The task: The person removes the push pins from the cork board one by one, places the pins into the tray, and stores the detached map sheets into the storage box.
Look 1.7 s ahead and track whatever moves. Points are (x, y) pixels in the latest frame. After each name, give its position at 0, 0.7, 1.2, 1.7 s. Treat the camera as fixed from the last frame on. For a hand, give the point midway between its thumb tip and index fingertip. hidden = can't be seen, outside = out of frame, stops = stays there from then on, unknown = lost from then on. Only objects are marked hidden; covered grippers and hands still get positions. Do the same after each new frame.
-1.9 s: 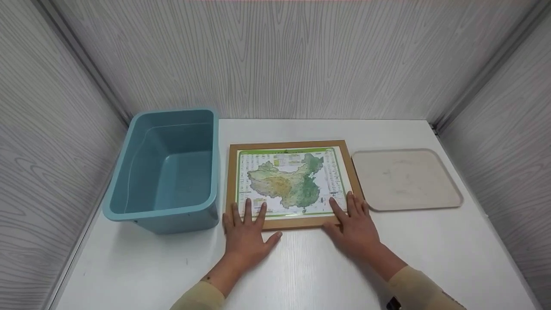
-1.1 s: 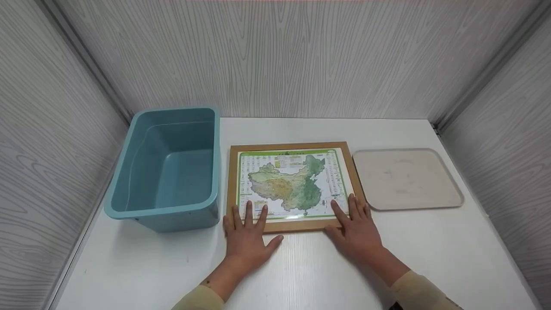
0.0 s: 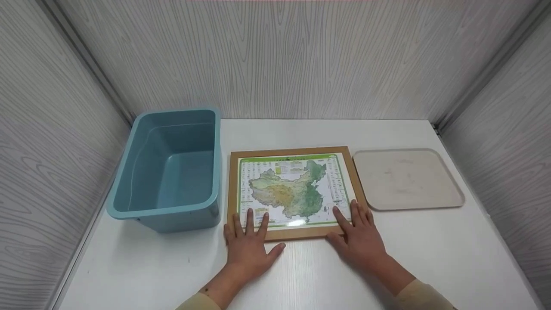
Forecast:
right hand: (328, 216) (326, 195) (312, 165) (309, 158)

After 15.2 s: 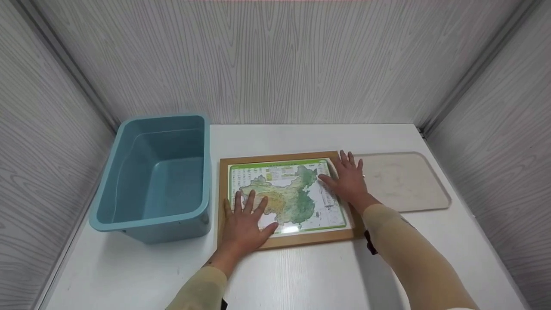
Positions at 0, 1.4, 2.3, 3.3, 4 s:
right hand: (322, 162) (309, 168) (315, 160) (323, 156) (324, 160)

